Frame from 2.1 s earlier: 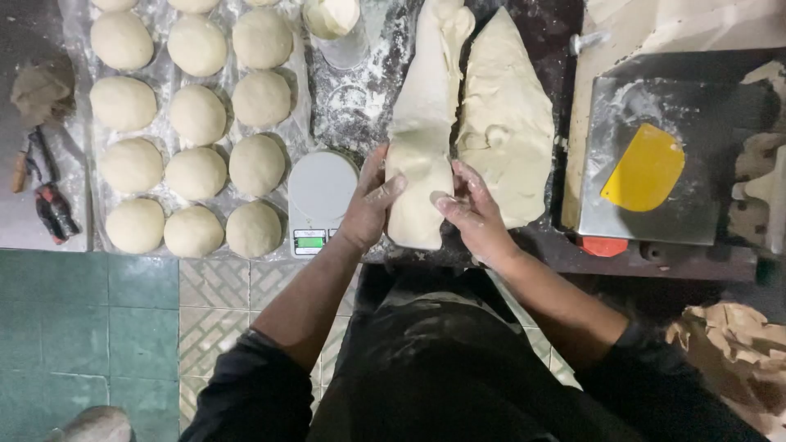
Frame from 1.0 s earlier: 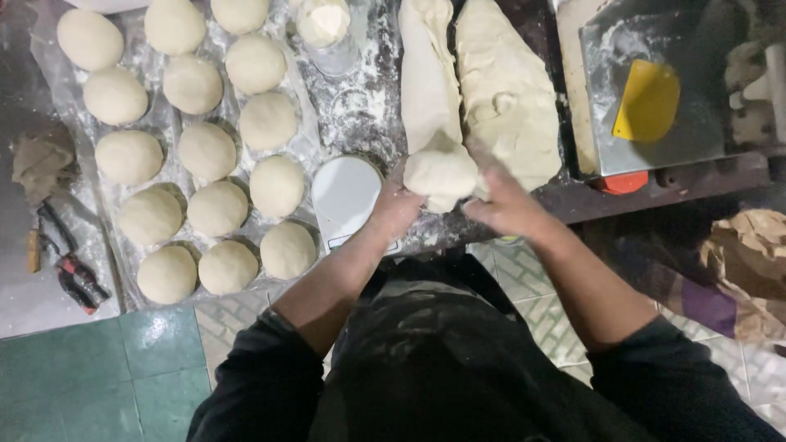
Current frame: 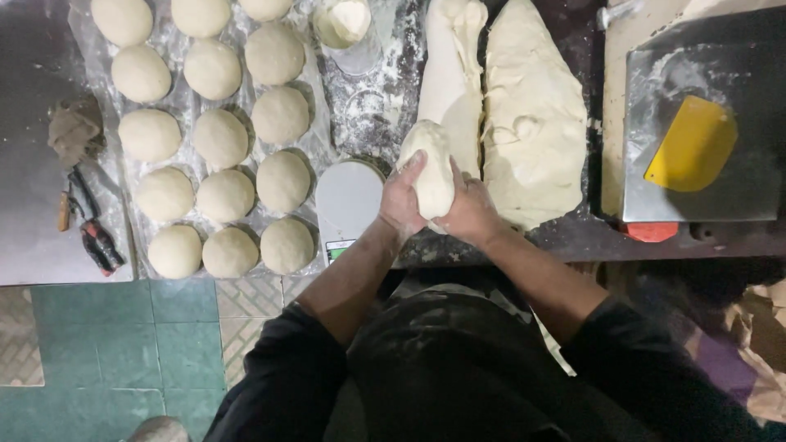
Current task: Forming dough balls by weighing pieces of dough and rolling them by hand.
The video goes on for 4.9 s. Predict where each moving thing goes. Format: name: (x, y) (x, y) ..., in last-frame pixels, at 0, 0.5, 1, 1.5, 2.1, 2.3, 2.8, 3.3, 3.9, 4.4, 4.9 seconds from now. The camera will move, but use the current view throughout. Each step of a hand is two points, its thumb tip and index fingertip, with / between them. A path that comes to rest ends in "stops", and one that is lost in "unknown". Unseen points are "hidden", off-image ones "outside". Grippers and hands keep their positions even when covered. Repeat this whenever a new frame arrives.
dough portion shaped into a ball: (430, 172) (435, 195) (351, 263) (326, 187) (337, 183) (326, 183) (326, 183) (326, 183) (314, 177) (320, 181) (325, 188)
long narrow strip of dough: (452, 80) (433, 131) stops
left hand: (420, 155)/(437, 152) (418, 247)/(423, 185) (355, 313)/(338, 236) (334, 205)/(322, 160) (345, 201)/(333, 160) (327, 189)/(314, 154) (320, 205)/(313, 175) (295, 211)/(285, 192) (310, 209)/(308, 176) (312, 183)/(309, 163) (291, 187)/(291, 177)
right hand: (430, 219)/(453, 160) (446, 236)/(449, 192) (370, 241)/(335, 209) (433, 225)/(436, 219) (472, 236)/(476, 228) (459, 235)/(469, 222) (477, 170)/(483, 152) (396, 153)/(400, 136) (330, 187)/(332, 171) (335, 187)/(330, 182) (473, 253)/(474, 251)

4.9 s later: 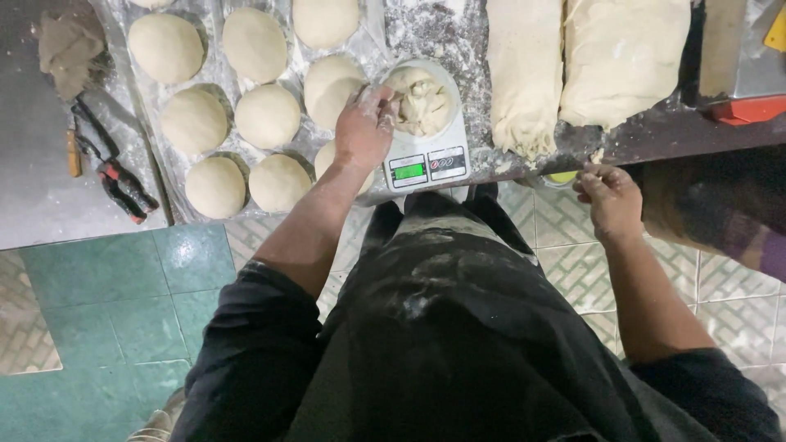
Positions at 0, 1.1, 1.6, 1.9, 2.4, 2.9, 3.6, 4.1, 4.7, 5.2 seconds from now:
left hand: (390, 107)/(388, 95) (556, 169)/(564, 163) (425, 110)/(416, 66) (433, 111)/(428, 46) (402, 102)/(394, 63) (471, 157)/(468, 152) (555, 158)/(561, 149) (423, 104)/(414, 80) (408, 78)/(415, 61) (397, 80)/(404, 58)
right hand: (587, 175)/(585, 172) (523, 157)/(519, 125) (584, 187)/(605, 149) (594, 282)/(611, 263) (579, 298)/(590, 291) (580, 273)/(588, 262) (554, 153)/(554, 135) (568, 186)/(578, 151) (584, 294)/(595, 280) (584, 294)/(594, 282)

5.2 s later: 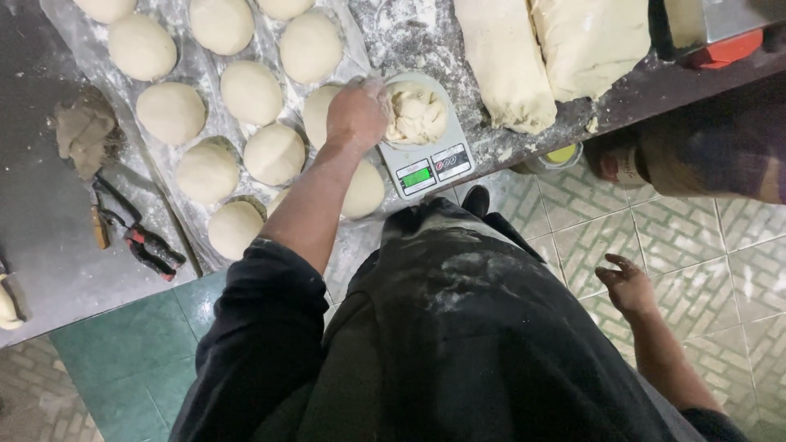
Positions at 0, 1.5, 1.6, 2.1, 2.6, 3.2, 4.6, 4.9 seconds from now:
dough portion shaped into a ball: (414, 113) (423, 87) (473, 90) (502, 91) (538, 159) (476, 219) (511, 277) (519, 254)
left hand: (371, 105)/(374, 84) (419, 85)/(401, 55) (465, 93)/(440, 50) (481, 74)/(451, 56) (511, 124)/(487, 75) (362, 165)/(373, 137) (507, 180)/(508, 157) (557, 282)/(529, 193)
right hand: (598, 270)/(606, 257) (581, 154)/(579, 116) (540, 137)/(552, 49) (519, 76)/(502, 32) (617, 82)/(523, 86) (525, 193)/(469, 101) (632, 338)/(551, 167) (610, 139)/(491, 157)

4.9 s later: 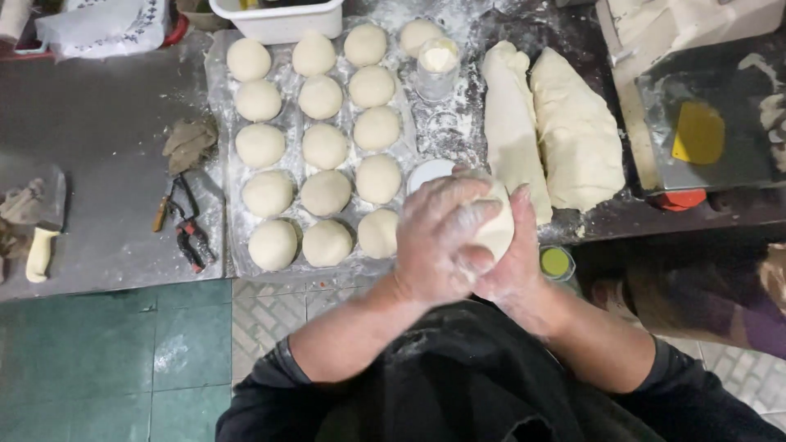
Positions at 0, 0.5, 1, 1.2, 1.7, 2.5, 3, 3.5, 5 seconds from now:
dough portion shaped into a ball: (481, 221) (469, 206) (484, 120) (486, 106) (436, 51) (465, 48) stops
dough portion shaped into a ball: hidden hidden hidden hidden hidden hidden hidden (494, 202) (555, 138)
left hand: (503, 250)/(495, 200) (458, 173)/(457, 169) (442, 122)/(446, 133) (516, 107)/(485, 89) (410, 227)/(390, 227) (441, 120)/(405, 115) (472, 189)/(456, 173) (494, 193)/(496, 172) (578, 131)/(576, 95)
right hand: (548, 185)/(476, 183) (516, 197)/(468, 149) (531, 108)/(494, 88) (507, 109)/(457, 113) (422, 67)/(426, 50) (531, 86)/(518, 85) (527, 251)/(522, 246) (524, 216)/(541, 170) (548, 192)/(525, 162)

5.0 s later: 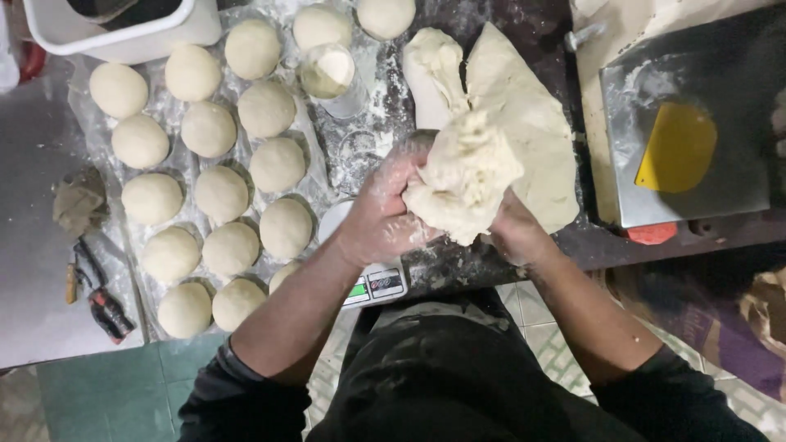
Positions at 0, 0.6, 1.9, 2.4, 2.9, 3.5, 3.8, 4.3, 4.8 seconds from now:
dough portion shaped into a ball: (464, 176) (373, 260) (347, 209) (346, 225) (342, 230) (311, 252) (311, 252) (311, 252) (310, 232)
left hand: (452, 223)/(462, 152) (376, 289)/(355, 235) (346, 215)/(334, 191) (433, 196)/(429, 189) (330, 239)/(330, 226) (330, 219)/(337, 200) (324, 222)/(324, 198) (309, 240)/(304, 220) (336, 237)/(321, 207)
right hand: (462, 238)/(446, 187) (405, 253)/(351, 238) (446, 214)/(439, 186) (445, 219)/(440, 187) (442, 225)/(443, 184) (519, 360)/(528, 336) (539, 372)/(552, 357) (524, 361)/(535, 346) (526, 339)/(538, 324)

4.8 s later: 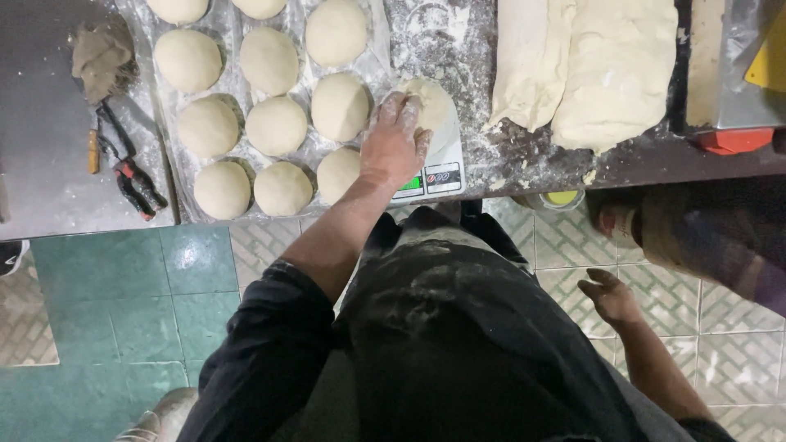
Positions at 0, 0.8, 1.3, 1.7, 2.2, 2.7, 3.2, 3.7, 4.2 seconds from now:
dough portion shaped into a ball: (420, 108) (514, 92) (578, 148) (579, 248) (700, 170) (709, 184) (702, 183) (739, 164) (668, 108)
left hand: (426, 134)/(414, 99) (480, 114)/(435, 53) (512, 152)/(492, 72) (577, 250)/(587, 166) outside outside outside outside (618, 112)/(597, 53)
right hand: (581, 283)/(590, 271) (488, 123)/(483, 69) (609, 82)/(578, 70) (651, 206)/(558, 130) (752, 132)/(656, 135) (763, 164)/(694, 170) (756, 162)/(684, 168) outside/(704, 142) (739, 99)/(648, 79)

